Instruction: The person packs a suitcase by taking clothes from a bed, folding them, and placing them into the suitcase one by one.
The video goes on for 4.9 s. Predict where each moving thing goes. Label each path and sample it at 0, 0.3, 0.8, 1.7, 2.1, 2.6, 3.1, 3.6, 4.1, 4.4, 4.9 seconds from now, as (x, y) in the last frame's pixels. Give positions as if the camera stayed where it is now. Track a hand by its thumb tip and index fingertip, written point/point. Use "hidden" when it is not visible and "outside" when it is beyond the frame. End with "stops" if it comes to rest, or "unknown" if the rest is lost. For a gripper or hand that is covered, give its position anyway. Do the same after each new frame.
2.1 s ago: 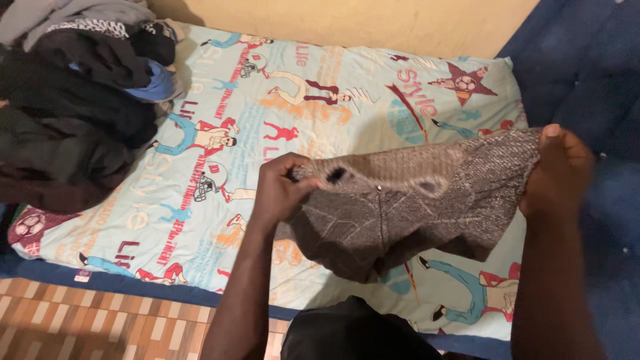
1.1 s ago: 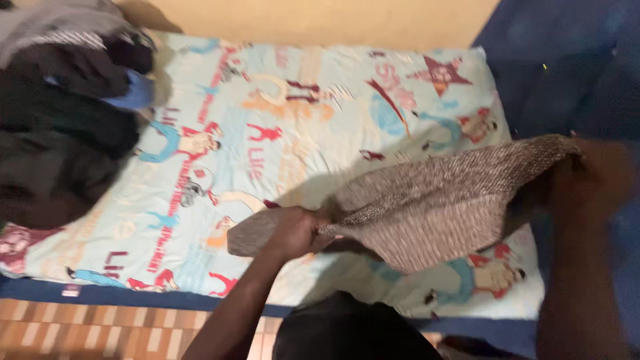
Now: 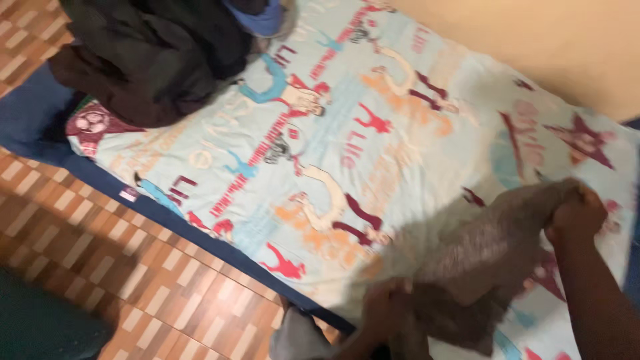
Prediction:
brown knitted zip-up cardigan: (475, 265) (388, 179) (339, 131) (333, 131) (342, 143) (345, 156) (345, 142) (341, 143) (342, 138) (335, 145) (338, 144)
left hand: (407, 287)/(405, 288) (323, 200)/(321, 207) (220, 136)/(229, 141) (320, 195)/(316, 173) (348, 227)/(348, 198) (345, 223)/(347, 229) (345, 202)/(354, 205) (347, 200)/(358, 203) (333, 188)/(361, 199) (323, 223)/(330, 227) (291, 215)/(291, 227)
right hand: (569, 186)/(566, 178) (437, 85)/(439, 89) (325, 157)/(330, 155) (381, 220)/(387, 222) (407, 202)/(422, 197) (370, 261)/(356, 264) (370, 245)/(368, 245) (363, 267)/(368, 266) (399, 253)/(389, 248) (398, 271)/(400, 270) (401, 248)/(412, 252)

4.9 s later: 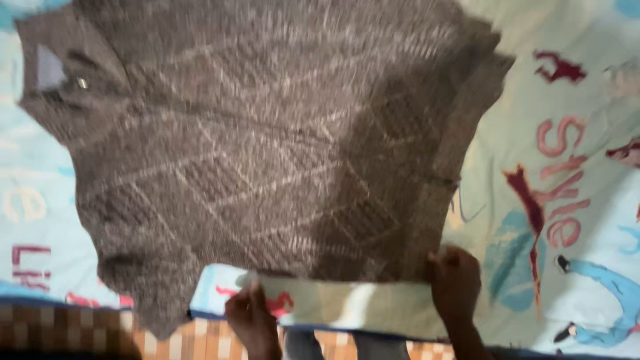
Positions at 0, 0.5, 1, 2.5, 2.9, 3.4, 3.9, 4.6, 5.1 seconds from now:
brown knitted zip-up cardigan: (280, 135) (281, 140) (259, 148) (239, 147) (238, 154) (238, 156) (227, 130) (229, 105) (244, 113)
left hand: (257, 281)/(266, 295) (318, 122)/(305, 112) outside (403, 39)/(390, 41) (402, 50)/(391, 51) (405, 40)/(391, 44) (400, 14)/(382, 19) (397, 60)/(398, 18) outside
right hand: (432, 256)/(448, 252) (355, 230)/(371, 205) (411, 97)/(408, 89) (361, 128)/(355, 100) (379, 136)/(372, 118) (369, 149)/(370, 122) (418, 42)/(438, 21) (516, 19)/(499, 50) (489, 46)/(487, 63)

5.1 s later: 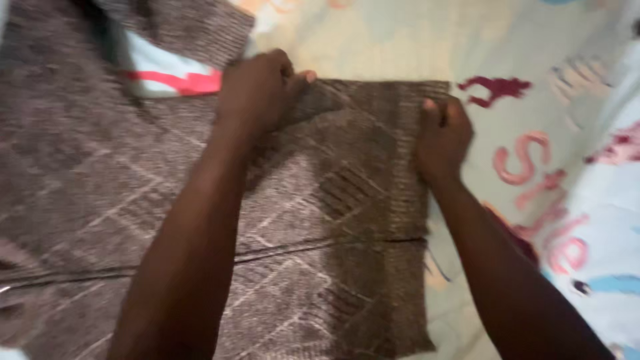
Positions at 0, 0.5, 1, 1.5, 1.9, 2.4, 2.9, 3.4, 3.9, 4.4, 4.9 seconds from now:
brown knitted zip-up cardigan: (215, 255) (263, 258) (234, 253) (246, 253) (249, 251) (244, 251) (269, 248) (268, 250) (274, 239) (275, 237) (290, 228)
left hand: (311, 74)/(286, 73) (139, 83)/(143, 85) (261, 164)/(229, 123) (113, 150)/(77, 118) (273, 157)/(241, 105) (151, 94)/(115, 62) (262, 199)/(229, 165) (190, 289)/(147, 275) (383, 291)/(369, 255) (422, 349)/(410, 307) (320, 325)/(293, 296)
right hand: (426, 102)/(432, 114) (459, 108)/(463, 119) (351, 149)/(374, 101) (305, 170)/(324, 122) (313, 168)/(330, 120) (315, 166)/(333, 122) (327, 167)/(344, 122) (332, 167)/(353, 129) (415, 262)/(437, 237) (461, 336)/(459, 323) (447, 331)/(448, 331)

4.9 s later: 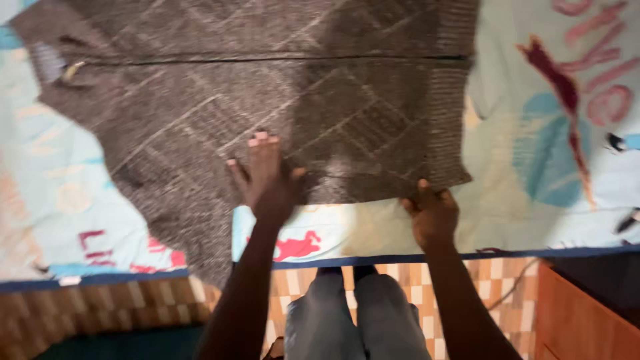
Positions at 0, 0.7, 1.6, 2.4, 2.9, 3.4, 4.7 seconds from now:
brown knitted zip-up cardigan: (275, 65) (263, 84) (187, 86) (208, 72) (207, 70) (200, 68) (254, 83)
left hand: (302, 167)/(277, 140) (130, 226)/(144, 234) (125, 213)/(116, 224) (132, 210)/(135, 227) (127, 215)/(135, 231) (117, 211)/(130, 226) (136, 219)/(134, 225)
right hand: (425, 182)/(425, 183) (217, 265)/(224, 259) (171, 140)/(112, 156) (113, 77)/(114, 74) (87, 74)/(111, 69) outside (219, 208)/(228, 215)

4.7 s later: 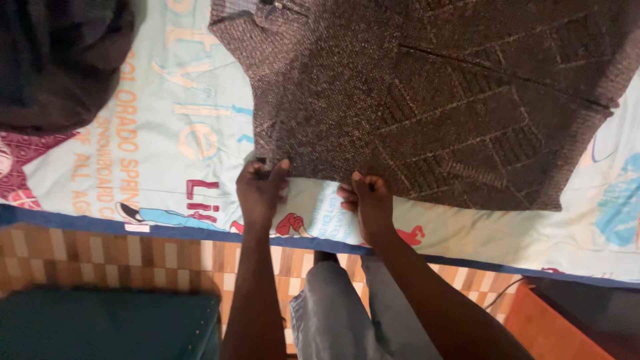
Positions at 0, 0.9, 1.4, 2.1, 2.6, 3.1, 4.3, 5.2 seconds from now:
brown knitted zip-up cardigan: (435, 65) (452, 64) (444, 56) (429, 19) (429, 19) (429, 19) (434, 15) (441, 38)
left hand: (282, 163)/(274, 168) (290, 158)/(304, 181) (288, 160)/(283, 144) (356, 104)/(347, 71) outside outside outside outside
right hand: (358, 175)/(359, 183) (560, 200)/(542, 185) (514, 188)/(510, 185) outside outside outside outside (447, 46)/(443, 49)

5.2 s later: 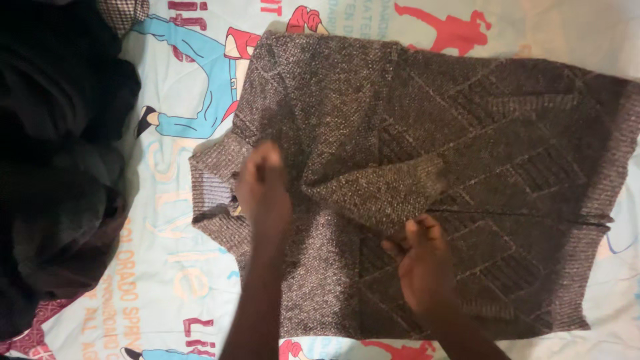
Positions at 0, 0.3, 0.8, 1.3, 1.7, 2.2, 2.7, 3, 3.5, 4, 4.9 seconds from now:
brown knitted zip-up cardigan: (410, 205) (407, 213) (407, 224) (407, 213) (406, 225) (400, 223) (404, 219) (402, 220) (403, 229) (404, 231) (404, 241)
left hand: (274, 156)/(275, 150) (284, 219)/(317, 218) (284, 222)/(309, 222) (316, 252)/(317, 248) (316, 290)/(300, 285) (252, 141)/(253, 147) (284, 77)/(273, 84) (296, 100)/(277, 77) (294, 89)/(274, 78) (295, 98)/(269, 79) (383, 168)/(375, 124)
right hand: (414, 226)/(413, 222) (372, 278)/(373, 281) (383, 270)/(378, 264) (363, 291)/(369, 274) (354, 328)/(355, 321) (386, 155)/(386, 165) (384, 67)/(390, 73) (382, 67)/(388, 76) (376, 241)/(380, 265) (349, 309)/(358, 291) (354, 127)/(365, 86)

